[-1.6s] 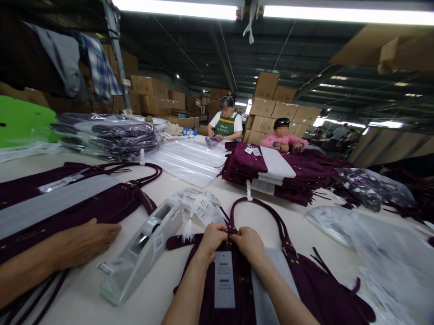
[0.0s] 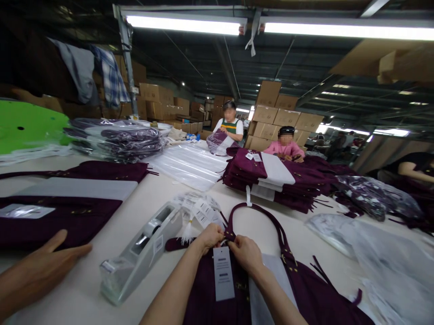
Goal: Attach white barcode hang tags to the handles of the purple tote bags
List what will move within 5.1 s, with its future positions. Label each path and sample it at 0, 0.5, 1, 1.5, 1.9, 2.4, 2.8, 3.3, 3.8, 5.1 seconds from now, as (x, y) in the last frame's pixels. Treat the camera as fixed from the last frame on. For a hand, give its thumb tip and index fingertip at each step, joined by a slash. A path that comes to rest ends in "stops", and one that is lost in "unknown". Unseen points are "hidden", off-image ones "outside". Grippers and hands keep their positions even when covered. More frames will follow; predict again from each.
white printed hang tag: (223, 273) (223, 273) (224, 270) (225, 270) (224, 272) (223, 269) (224, 271) (223, 271) (224, 272) (226, 261)
left hand: (222, 241)/(224, 239) (223, 242)/(229, 240) (228, 243)/(230, 240) (225, 243)/(225, 237) (218, 232)/(219, 231) (215, 229)/(214, 229) (213, 228)/(211, 230) (214, 231)/(212, 231) (215, 232)/(213, 232) (220, 241)/(220, 247)
right hand: (232, 242)/(234, 248) (231, 241)/(233, 248) (232, 241)/(233, 246) (231, 242)/(232, 248) (234, 244)/(231, 242) (226, 237)/(221, 233) (222, 239)/(217, 237) (223, 238)/(218, 240) (222, 238)/(219, 242) (228, 249)/(231, 251)

